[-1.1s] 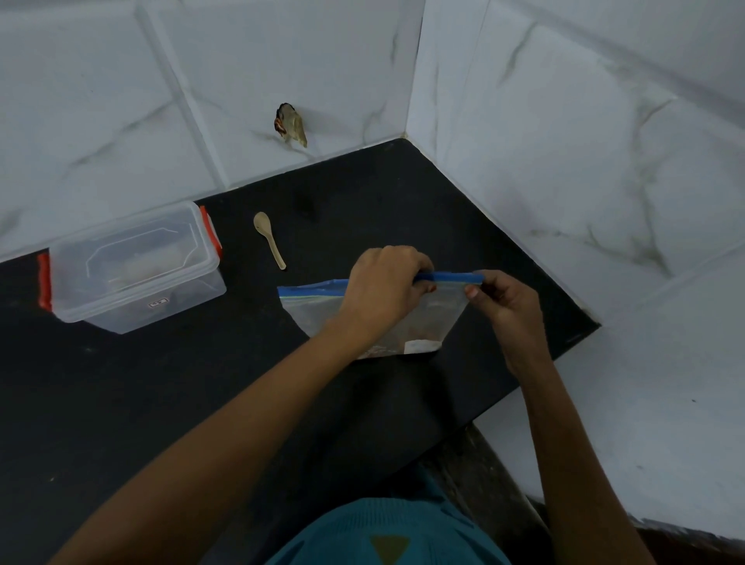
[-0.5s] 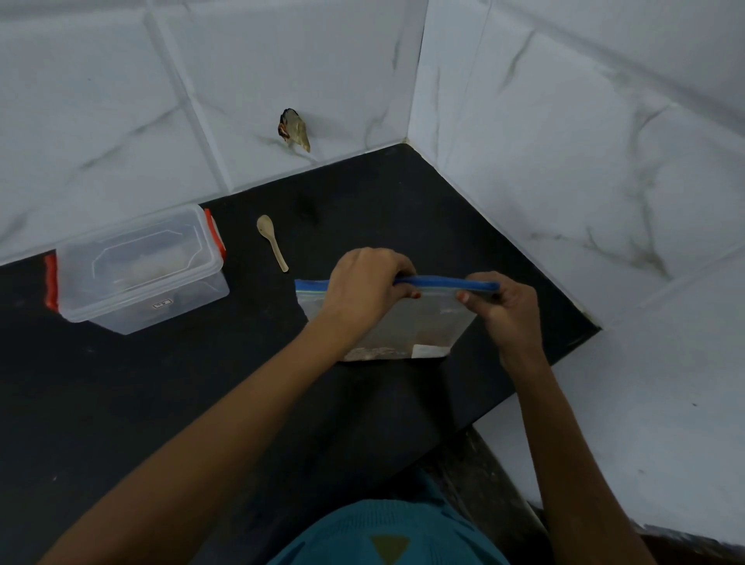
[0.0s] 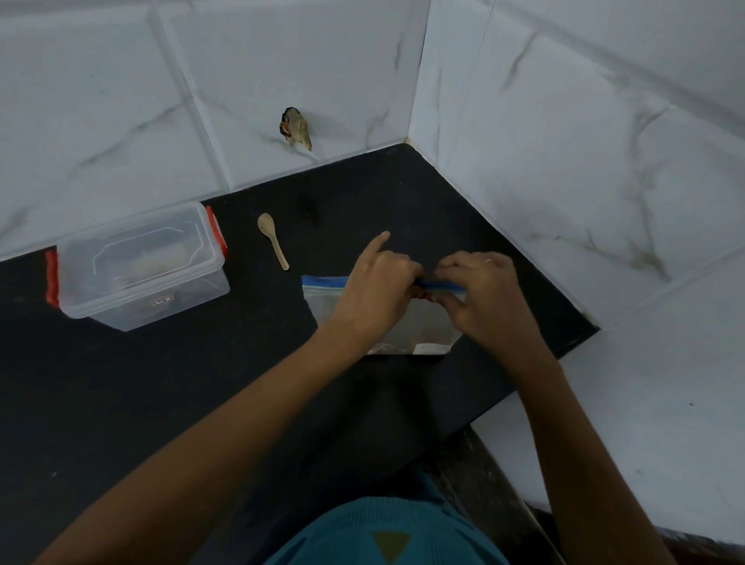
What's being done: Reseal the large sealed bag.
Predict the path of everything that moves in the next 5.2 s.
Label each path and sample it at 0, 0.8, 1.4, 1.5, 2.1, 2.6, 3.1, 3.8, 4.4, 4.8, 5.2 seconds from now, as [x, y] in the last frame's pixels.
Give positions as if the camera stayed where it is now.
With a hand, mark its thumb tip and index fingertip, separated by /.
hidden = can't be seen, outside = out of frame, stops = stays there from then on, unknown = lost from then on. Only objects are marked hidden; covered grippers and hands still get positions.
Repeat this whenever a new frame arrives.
clear zip bag with blue seal: [400, 317] [398, 319] [399, 324] [396, 323] [391, 319] [395, 323] [393, 329] [385, 322] [374, 305] [364, 306] [363, 310]
left hand: [425, 277]/[427, 270] [395, 284]/[398, 277] [371, 290]/[372, 280] [374, 291]/[372, 281] [349, 291]/[348, 280] [352, 298]/[350, 287] [340, 298]/[345, 290] [327, 287]/[334, 274] [292, 268]/[301, 250] [283, 281]/[294, 266] [279, 285]/[294, 281]
right hand: [434, 296]/[434, 279] [409, 297]/[403, 272] [411, 302]/[401, 275] [403, 305]/[395, 274] [405, 289]/[394, 278] [362, 293]/[355, 282] [355, 301]/[352, 288] [416, 302]/[408, 272] [457, 281]/[454, 262] [458, 282]/[444, 265] [447, 287]/[439, 274]

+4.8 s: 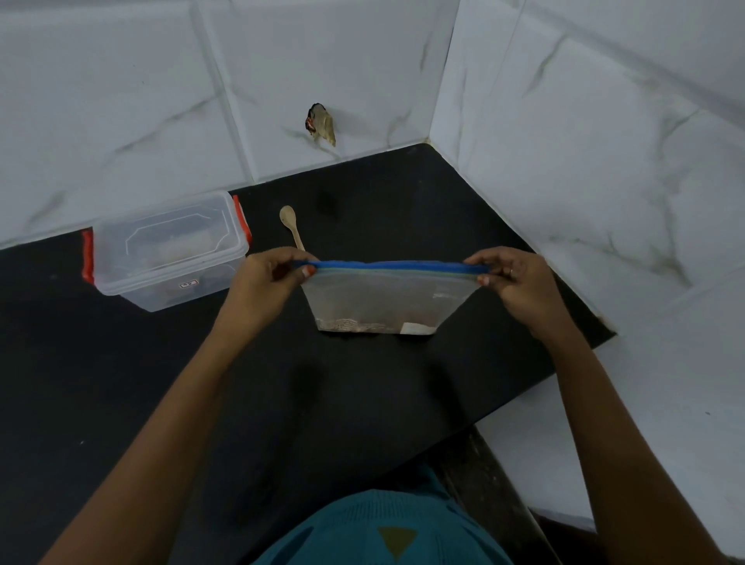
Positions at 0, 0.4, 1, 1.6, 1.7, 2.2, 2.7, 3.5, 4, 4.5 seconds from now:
clear zip bag with blue seal: [384, 296] [383, 299] [383, 308] [382, 310] [381, 313] [380, 308] [381, 319] [380, 325] [379, 325] [372, 287]
left hand: [308, 267]/[319, 253] [304, 271]/[319, 267] [312, 289]/[321, 273] [317, 297]/[318, 284] [316, 297]/[319, 291] [321, 298]/[328, 282] [319, 308]/[329, 298] [326, 324]/[326, 315] [327, 312]/[324, 311] [324, 260]/[324, 252]
right hand: [478, 277]/[464, 259] [466, 281]/[459, 268] [461, 289]/[457, 276] [452, 301]/[445, 285] [451, 301]/[443, 289] [447, 296]/[441, 284] [444, 309]/[436, 302] [435, 321]/[430, 314] [431, 313]/[427, 306] [424, 296]/[420, 285]

